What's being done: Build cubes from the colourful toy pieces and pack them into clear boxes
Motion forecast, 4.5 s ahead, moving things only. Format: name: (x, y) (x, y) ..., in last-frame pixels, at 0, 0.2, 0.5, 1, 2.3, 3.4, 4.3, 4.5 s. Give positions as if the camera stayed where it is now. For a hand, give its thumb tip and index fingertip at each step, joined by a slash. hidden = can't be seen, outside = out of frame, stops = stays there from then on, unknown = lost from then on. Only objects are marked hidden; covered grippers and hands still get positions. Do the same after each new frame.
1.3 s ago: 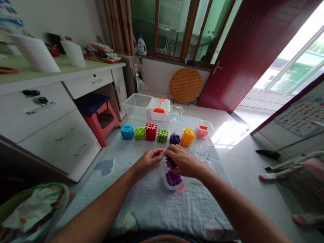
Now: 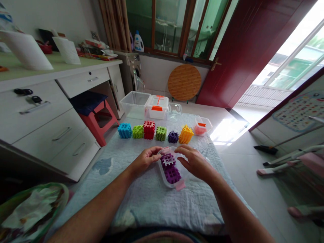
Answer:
small clear lid with handle: (201, 165) (201, 165) (202, 166) (200, 166) (172, 160) (178, 163) (176, 161) (175, 161)
purple toy block stack: (173, 175) (173, 175) (173, 175) (173, 175) (175, 166) (182, 169) (180, 166) (179, 166)
left hand: (162, 156)/(166, 151) (162, 157)/(165, 153) (162, 161)/(162, 156) (159, 153)/(160, 153) (160, 159)/(161, 153) (163, 160)/(161, 166) (165, 161)/(164, 164) (164, 161)/(164, 163)
right hand: (179, 158)/(173, 155) (192, 155)/(188, 151) (200, 162)/(198, 156) (202, 173)/(199, 171) (177, 156)/(174, 160) (193, 170)/(192, 161) (186, 169)/(192, 155) (186, 169)/(192, 154)

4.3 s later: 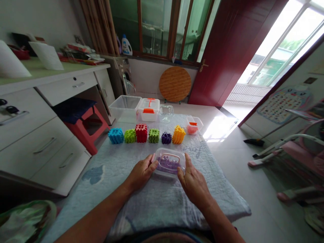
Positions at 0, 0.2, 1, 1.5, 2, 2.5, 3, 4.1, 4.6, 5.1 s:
small clear box with pink latches: (169, 166) (168, 166) (171, 166) (183, 161) (205, 144) (201, 140) stops
small clear lid with handle: (169, 161) (168, 161) (171, 162) (184, 157) (206, 140) (202, 136) stops
purple toy block stack: (174, 166) (173, 166) (176, 166) (189, 162) hidden hidden hidden hidden hidden hidden
purple toy block stack: (164, 163) (163, 163) (165, 163) (178, 157) hidden hidden hidden hidden hidden hidden
left hand: (158, 162)/(158, 165) (158, 163)/(158, 165) (157, 160)/(154, 167) (159, 160)/(160, 160) (160, 164)/(160, 160) (160, 164)/(160, 163) (157, 161)/(156, 161) (145, 147)/(145, 147) (146, 149)/(146, 149) (146, 149)/(147, 149)
right hand: (180, 168)/(185, 154) (179, 168)/(185, 152) (183, 162)/(184, 155) (198, 158)/(199, 159) (212, 146)/(215, 151) (206, 144)/(208, 147) (205, 147)/(208, 149) (175, 111)/(175, 112) unknown

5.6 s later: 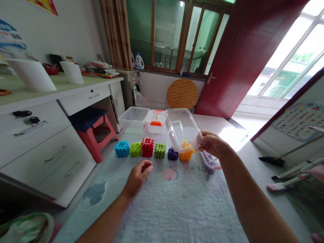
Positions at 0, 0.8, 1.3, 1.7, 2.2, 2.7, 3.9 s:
clear plastic clamshell box: (183, 130) (163, 185) (163, 190) (161, 186) (159, 185) (158, 185) (162, 189)
left hand: (152, 168)/(153, 166) (141, 162)/(152, 159) (151, 170)/(154, 164) (146, 169)/(147, 163) (145, 168)/(146, 163) (146, 168)/(147, 163) (152, 165)/(154, 163)
right hand: (201, 140)/(202, 140) (182, 170)/(180, 169) (211, 178)/(209, 175) (248, 201)/(248, 198) (230, 209)/(225, 206) (211, 181)/(208, 176) (188, 156)/(187, 134)

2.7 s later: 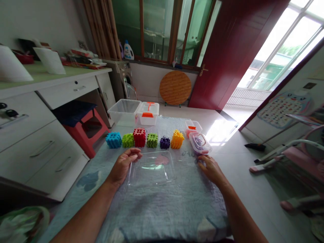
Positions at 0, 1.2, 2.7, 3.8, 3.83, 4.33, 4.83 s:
clear plastic clamshell box: (150, 169) (154, 173) (154, 175) stops
yellow toy block stack: (178, 135) (177, 135) (151, 174) (147, 177) stops
left hand: (138, 155)/(139, 152) (144, 152)/(146, 151) (145, 158)/(147, 156) stops
right hand: (199, 164)/(197, 160) (179, 144)/(177, 124) (153, 185)/(147, 165) (162, 170)/(158, 160) (165, 164)/(162, 155) (177, 148)/(174, 131) unknown

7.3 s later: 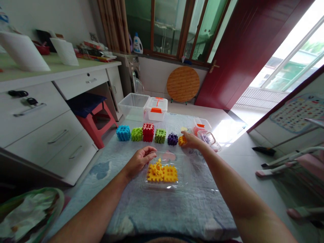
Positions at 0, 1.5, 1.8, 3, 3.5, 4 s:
yellow toy block stack: (182, 141) (176, 173) (176, 173) (159, 172) (157, 172) (174, 171)
right hand: (184, 146)/(181, 133) (181, 181)/(175, 170) (180, 180)/(175, 170) (158, 178)/(157, 165) (156, 179)/(155, 163) (172, 179)/(166, 161)

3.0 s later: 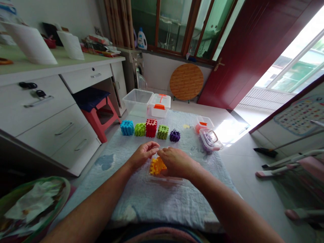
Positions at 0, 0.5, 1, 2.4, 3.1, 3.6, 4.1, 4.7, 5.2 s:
yellow toy block stack: (163, 164) (161, 164) (178, 164) hidden (182, 167) stops
left hand: (159, 149)/(159, 148) (158, 148)/(159, 147) (158, 148)/(159, 147) (158, 148)/(159, 147) (159, 150)/(160, 148) (155, 151)/(156, 150) (151, 147)/(151, 147) (157, 147)/(158, 149) (156, 147)/(159, 149)
right hand: (160, 171)/(160, 159) (159, 173)/(157, 157) (174, 173)/(169, 156) (164, 170)/(161, 161) (209, 177)/(207, 164) (199, 186)/(197, 154) (203, 184)/(199, 164) (215, 157)/(209, 147) (172, 148)/(170, 149)

